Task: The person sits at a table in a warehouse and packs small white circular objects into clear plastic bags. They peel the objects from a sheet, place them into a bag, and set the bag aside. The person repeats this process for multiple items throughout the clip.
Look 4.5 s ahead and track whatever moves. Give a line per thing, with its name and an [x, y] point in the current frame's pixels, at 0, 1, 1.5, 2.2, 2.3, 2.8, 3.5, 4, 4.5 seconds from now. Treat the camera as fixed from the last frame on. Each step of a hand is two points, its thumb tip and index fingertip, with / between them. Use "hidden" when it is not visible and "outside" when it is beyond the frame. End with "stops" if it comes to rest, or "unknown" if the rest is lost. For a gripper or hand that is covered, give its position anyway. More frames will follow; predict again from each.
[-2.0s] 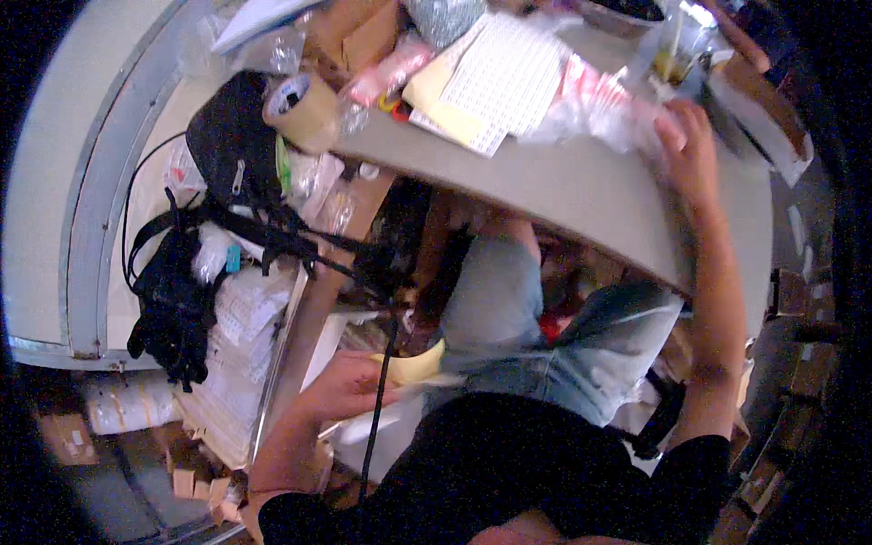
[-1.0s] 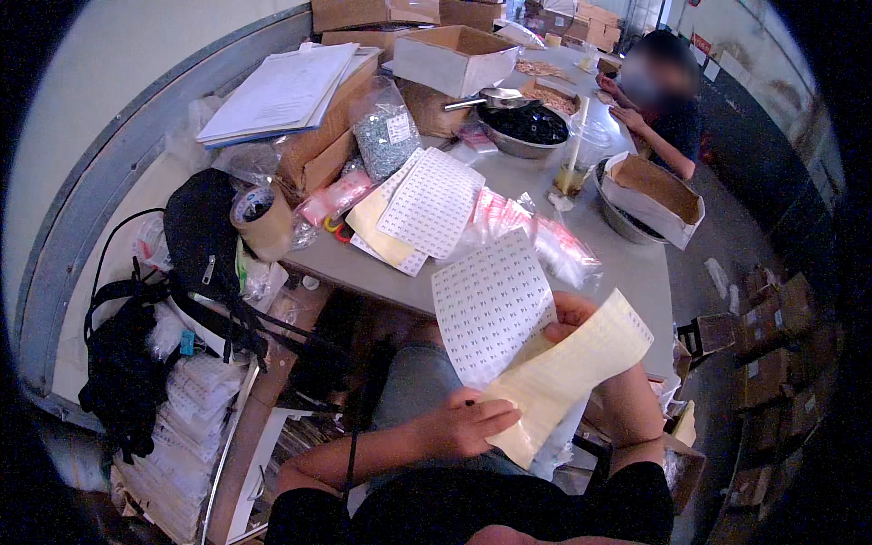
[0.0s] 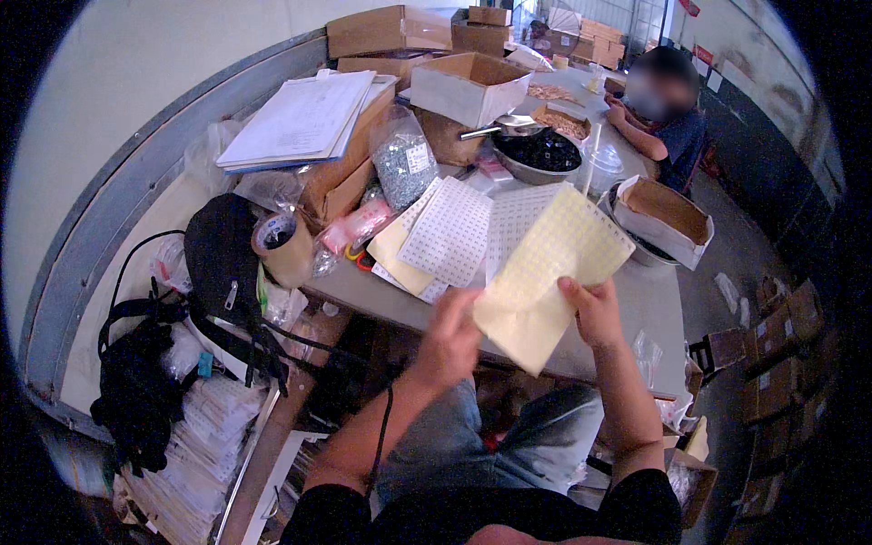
nearly empty yellow sticker backing sheet: [552, 277] [513, 219] [484, 231] [487, 280] stops
full white sticker sheet: [448, 230] [426, 221] [377, 294] [368, 330] [389, 385] [307, 525] [295, 487] [297, 486] [297, 510]
curled white sticker sheet: [515, 221] [468, 209] [449, 205] [463, 216] stops
left hand: [474, 328]/[482, 317] [384, 226]/[380, 232] [343, 346]/[341, 349] [357, 376]/[355, 356] [366, 419]/[368, 403] outside/[294, 541] [270, 492]/[274, 491] [285, 484]/[279, 476] [266, 505]/[266, 505]
right hand: [562, 279]/[565, 264] [532, 220]/[528, 205] [507, 223]/[539, 185] [570, 334]/[601, 293] [552, 327]/[580, 281] [553, 317]/[571, 275] [557, 317]/[570, 279] unknown

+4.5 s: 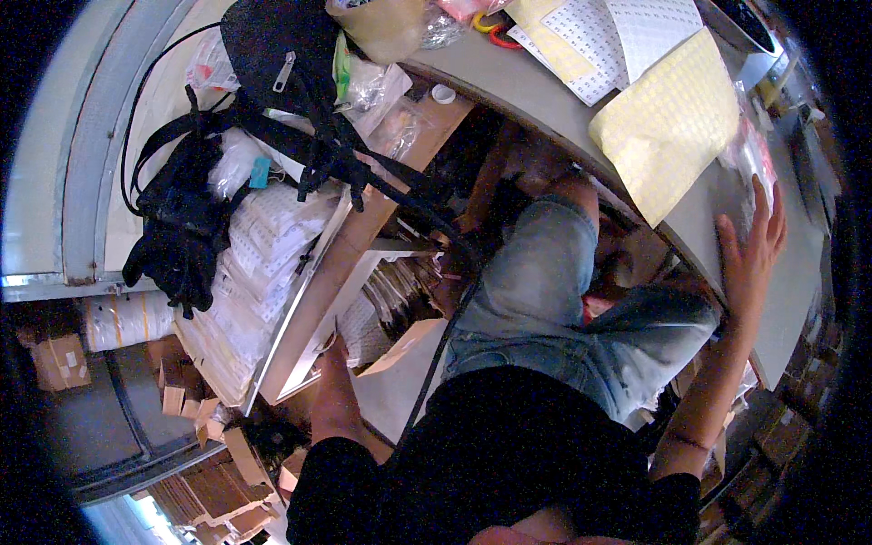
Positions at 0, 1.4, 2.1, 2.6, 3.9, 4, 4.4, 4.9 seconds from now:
left hand: [329, 322]/[330, 321] [497, 485]/[538, 485] [717, 257]/[746, 242] [739, 260]/[762, 257] unknown
right hand: [730, 215]/[760, 180] [764, 455]/[762, 437] [813, 295]/[830, 294] unknown

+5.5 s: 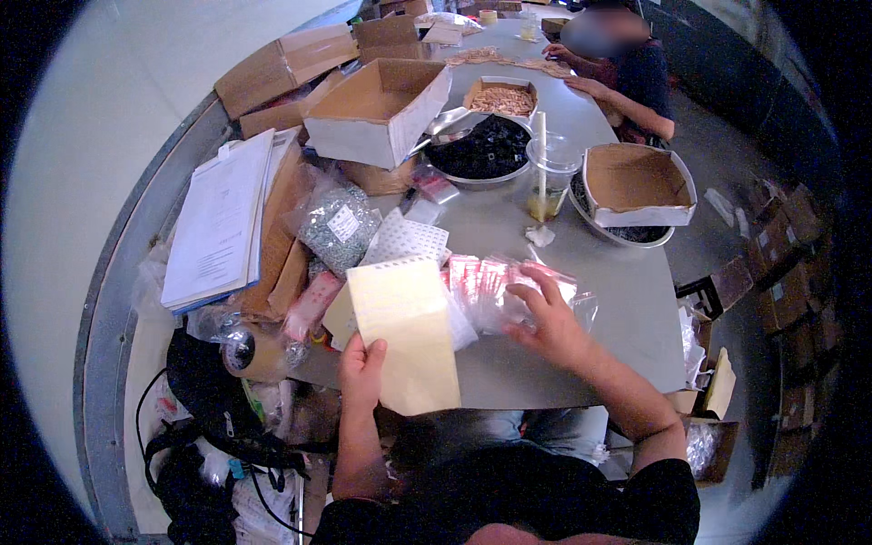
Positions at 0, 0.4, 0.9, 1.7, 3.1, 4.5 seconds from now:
nearly empty yellow sticker backing sheet: [405, 335] [467, 390] [466, 401] [452, 406] [471, 403] [519, 454]
curled white sticker sheet: [398, 241] [398, 241] [440, 312] [414, 264] stops
partly used sticker sheet with yellow end: [346, 308] [346, 308] [346, 308] [363, 310] [410, 281] [587, 427]
left hand: [381, 340]/[382, 326] [441, 385]/[437, 374] [426, 348]/[401, 320] [347, 291]/[331, 269] [331, 318]/[324, 302] [521, 419]/[523, 399]
right hand: [507, 332]/[511, 288] [504, 368]/[487, 336] [508, 394]/[494, 374] [494, 393]/[480, 372] [503, 399]/[497, 372] [569, 431]/[572, 418]

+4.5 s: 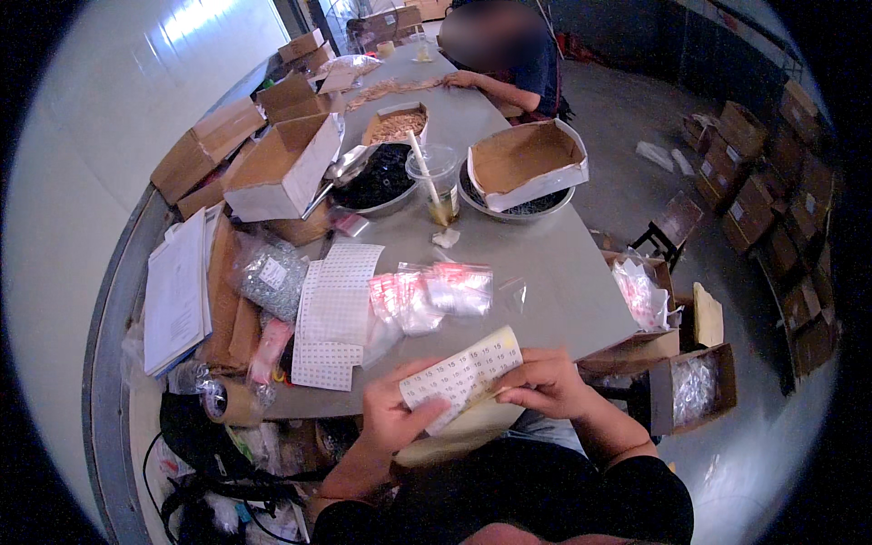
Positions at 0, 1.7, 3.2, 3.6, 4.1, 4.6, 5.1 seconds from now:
nearly empty yellow sticker backing sheet: [461, 433] [387, 380] [485, 349] [476, 348] [472, 355] [472, 357] [479, 352]
partly used sticker sheet with yellow end: [461, 380] [407, 494] [462, 400] stops
left hand: [440, 397]/[443, 380] [398, 471]/[394, 432] [461, 367]/[470, 359] [453, 364]/[460, 359] [460, 374]/[468, 367] [464, 378]/[473, 367] [471, 370]/[478, 358]
right hand: [499, 400]/[498, 388] [429, 416]/[424, 386] [505, 359]/[506, 349] [512, 363]/[513, 354] [490, 366]/[488, 348] [494, 365]/[490, 352] [499, 356]/[498, 344]

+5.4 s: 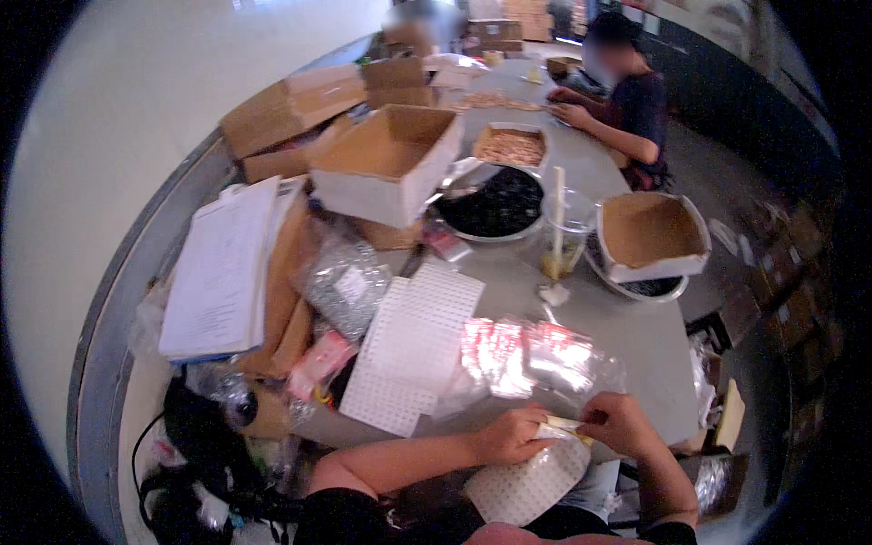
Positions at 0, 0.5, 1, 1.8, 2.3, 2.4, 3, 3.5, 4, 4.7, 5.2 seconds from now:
nearly empty yellow sticker backing sheet: [564, 425] [584, 424] [584, 425] [588, 421] [591, 415] [593, 414] [567, 409] [564, 413] [560, 419] [578, 425] [578, 425]
partly used sticker sheet with yellow end: [529, 480] [536, 470] [535, 457] [537, 453] [534, 454] [537, 453] [533, 461] [531, 461] [525, 470] stops
deep white cardboard box: [387, 162] [387, 162] [352, 146] [202, 231] stops
left hand: [551, 444]/[556, 433] [559, 434]/[563, 422] [564, 419]/[550, 418] [557, 420]/[551, 418] [551, 415]/[556, 416] [556, 414]/[561, 412] [549, 424]/[556, 411] [542, 429]/[554, 418] [545, 437]/[554, 424] stops
right hand: [582, 432]/[586, 421] [531, 353]/[525, 317] [357, 174]/[365, 147] [234, 315]/[214, 247] unknown

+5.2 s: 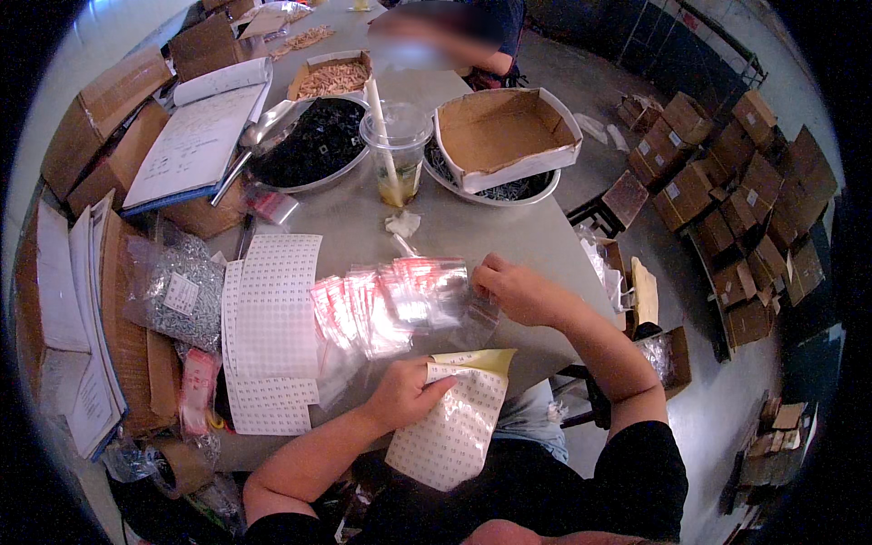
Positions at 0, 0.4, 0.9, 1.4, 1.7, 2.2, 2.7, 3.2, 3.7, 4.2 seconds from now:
nearly empty yellow sticker backing sheet: [482, 361] [482, 361] [484, 360] [482, 357] [467, 338] [497, 326] [484, 307] [473, 335] [471, 338] [467, 346]
partly used sticker sheet with yellow end: [448, 425] [448, 425] [448, 424] [447, 422] [449, 408] [479, 393] [459, 376] [471, 395] stops
small clear zip bag: [477, 316] [478, 316] [484, 311] [495, 307] [504, 309] [504, 298] stops
small clear zip bag: [509, 303] [509, 303] [509, 303] [509, 303] [509, 303] [525, 290] stops
left hand: [451, 382]/[453, 371] [452, 383]/[454, 371] [453, 382]/[454, 372] [451, 379]/[453, 367] [440, 364]/[441, 355] [471, 350]/[468, 341] [446, 337]/[441, 332] [466, 360]/[471, 342] [467, 361]/[469, 344] [472, 367]/[470, 353]
right hand: [490, 297]/[484, 284] [485, 322]/[482, 305] [510, 286]/[515, 281] [515, 292]/[517, 288] [526, 292]/[529, 288] [537, 297]/[538, 294] [526, 298]/[527, 291] [510, 344]/[506, 328] [504, 357]/[505, 340] [507, 365]/[502, 348]

